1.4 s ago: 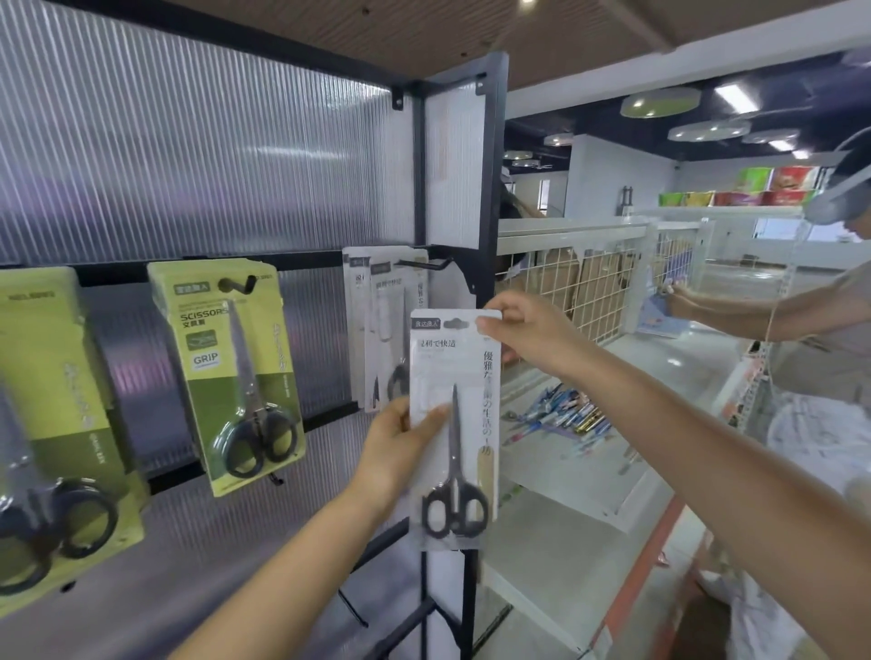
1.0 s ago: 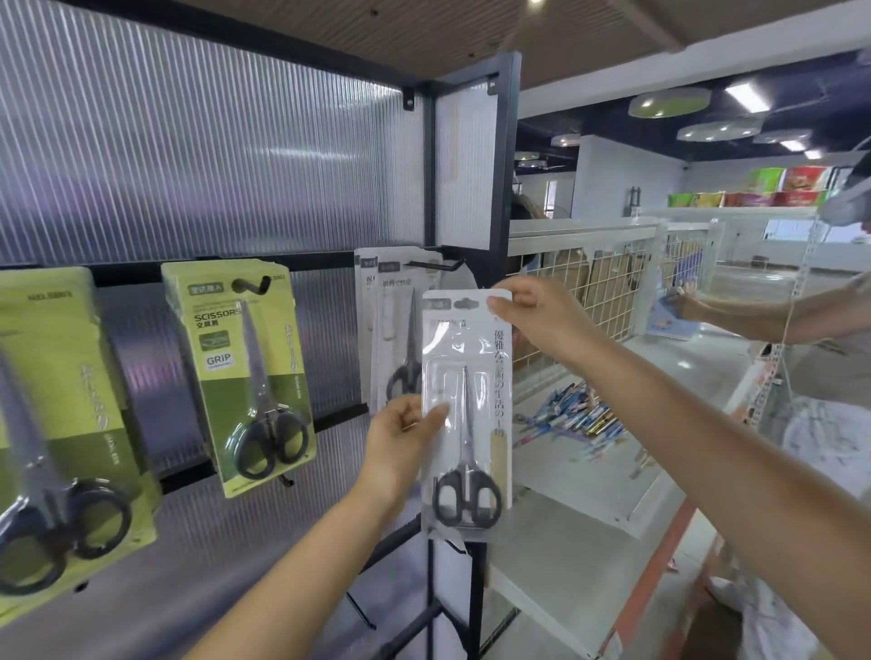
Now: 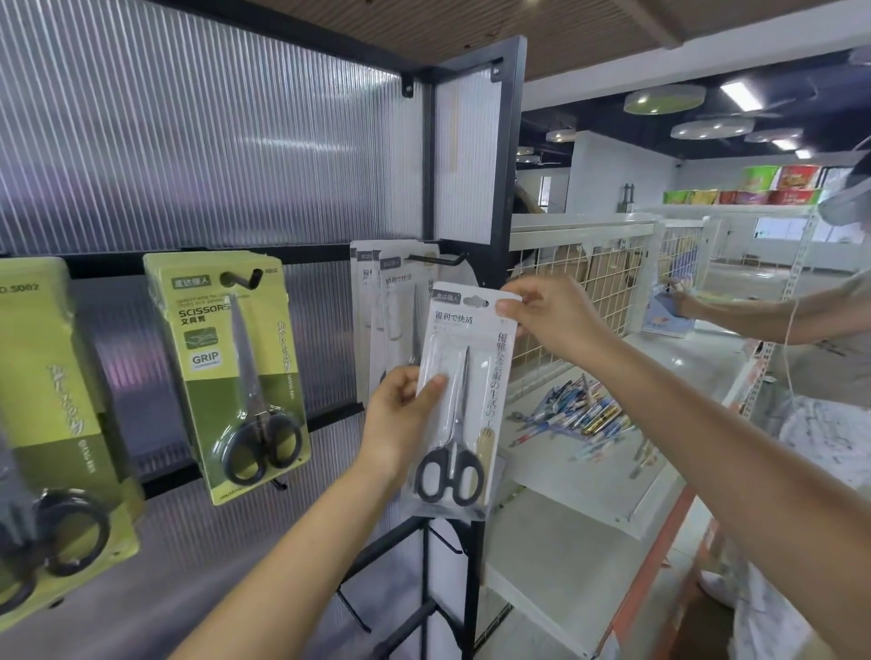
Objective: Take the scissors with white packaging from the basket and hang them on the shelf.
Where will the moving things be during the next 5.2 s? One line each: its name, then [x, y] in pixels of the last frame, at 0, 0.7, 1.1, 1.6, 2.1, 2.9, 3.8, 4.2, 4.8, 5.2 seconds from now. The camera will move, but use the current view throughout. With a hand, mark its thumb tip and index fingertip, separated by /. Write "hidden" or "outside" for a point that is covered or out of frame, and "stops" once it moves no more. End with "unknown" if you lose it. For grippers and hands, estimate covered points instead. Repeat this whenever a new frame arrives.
white scissors pack with gray label: [460, 401] [460, 377] [466, 354] [465, 347] [462, 344] [423, 337] [400, 331] stops
left hand: [442, 374]/[441, 379] [439, 366]/[439, 366] [439, 368]/[437, 382] [442, 361]/[436, 385] [435, 355]/[428, 377] [404, 348]/[393, 367] [478, 437]/[460, 406] outside outside outside
right hand: [497, 302]/[490, 300] [490, 291]/[485, 289] [485, 262]/[481, 254] [479, 252]/[477, 239] [482, 242]/[476, 244] [442, 251]/[443, 250] [578, 401]/[573, 370] outside outside outside

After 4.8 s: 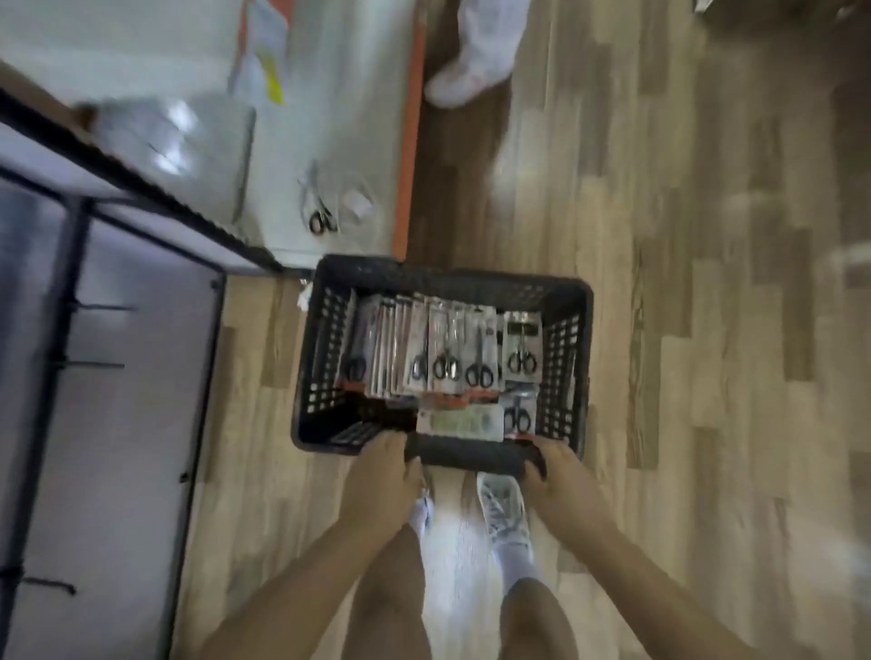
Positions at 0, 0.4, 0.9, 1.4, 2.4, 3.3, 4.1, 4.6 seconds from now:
white scissors pack with gray label: [445, 347] [445, 347] [447, 346] [445, 342] outside hidden hidden hidden
white scissors pack with orange stripe: [479, 352] [479, 352] [479, 354] [483, 366] outside hidden hidden hidden
left hand: [414, 451]/[411, 444] [412, 397]/[403, 388] [457, 356]/[423, 337] [442, 355]/[425, 334] outside unknown
right hand: [527, 461]/[519, 441] [504, 395]/[509, 378] [477, 346]/[495, 336] [473, 356]/[499, 357] outside unknown

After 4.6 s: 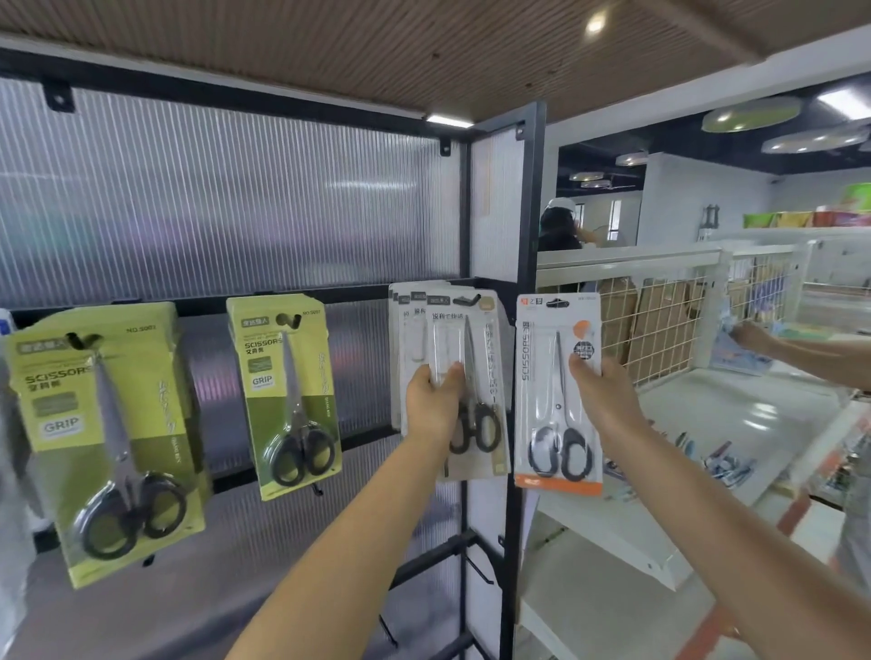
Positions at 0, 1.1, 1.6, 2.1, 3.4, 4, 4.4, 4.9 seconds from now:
white scissors pack with gray label: [467, 382] [433, 359] stops
white scissors pack with orange stripe: [558, 392] [428, 522] outside hidden outside outside outside hidden
left hand: [458, 361]/[453, 381] [386, 483]/[388, 512] outside outside outside outside outside outside
right hand: [577, 352]/[577, 358] [440, 440]/[436, 448] outside outside outside outside outside outside

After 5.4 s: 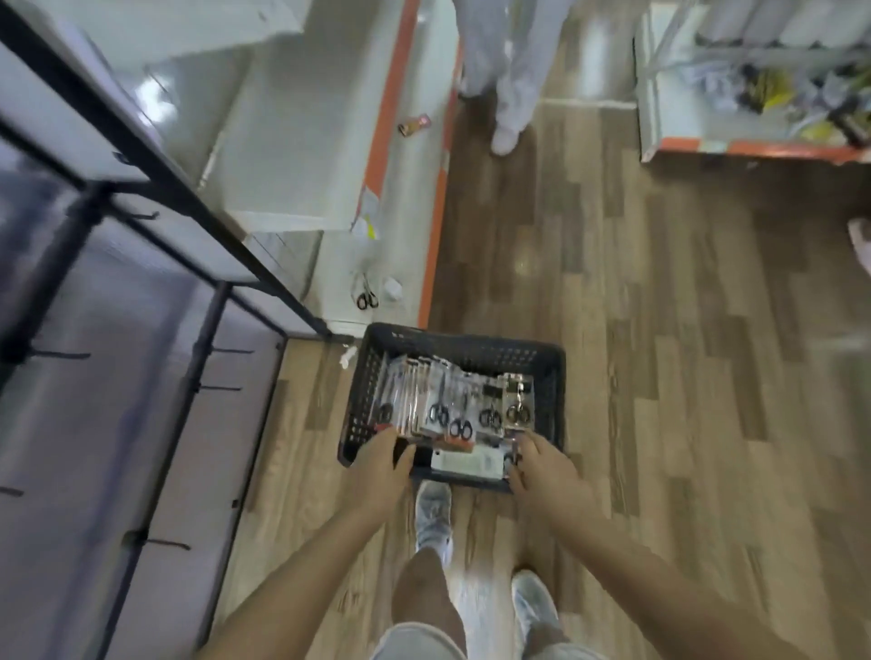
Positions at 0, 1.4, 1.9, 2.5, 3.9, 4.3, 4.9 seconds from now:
white scissors pack with gray label: [438, 399] [439, 398] [433, 403] [425, 403] [406, 379] [228, 100] outside
white scissors pack with orange stripe: [464, 412] [462, 410] [460, 416] [454, 422] [465, 383] [399, 82] [89, 210]
left hand: [412, 441]/[409, 448] [439, 396]/[423, 383] [432, 403]/[417, 391] [422, 405]/[408, 394] [401, 388]/[396, 384] [233, 145]/[231, 145] outside
right hand: [510, 462]/[512, 431] [456, 411]/[466, 396] [459, 415]/[463, 404] [451, 417]/[457, 407] [467, 373]/[465, 378] [393, 28]/[386, 41] outside

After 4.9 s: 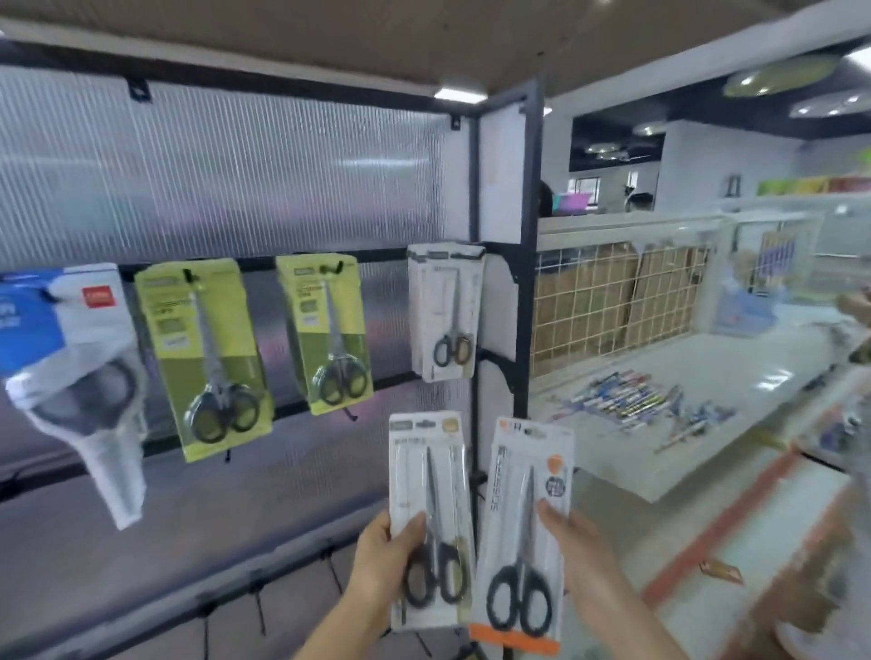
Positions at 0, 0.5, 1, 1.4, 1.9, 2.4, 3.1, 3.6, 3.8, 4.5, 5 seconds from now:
white scissors pack with gray label: [430, 520] [452, 343] [471, 315] [473, 321] [455, 315] [444, 308] [423, 336] hidden hidden hidden hidden
white scissors pack with orange stripe: [524, 533] [538, 363] [556, 349] [559, 355] [549, 355] [533, 375] [240, 632] outside outside outside outside
left hand: [423, 517]/[426, 523] [450, 352]/[450, 352] [468, 323]/[467, 323] [471, 321]/[467, 331] [449, 313]/[439, 334] [438, 350]/[419, 357] [205, 657]/outside outside outside outside outside
right hand: [533, 497]/[524, 499] [545, 337]/[541, 348] [561, 321]/[563, 330] [565, 329]/[563, 335] [556, 332]/[550, 337] [539, 349]/[533, 354] [255, 588]/[262, 594] outside outside outside outside

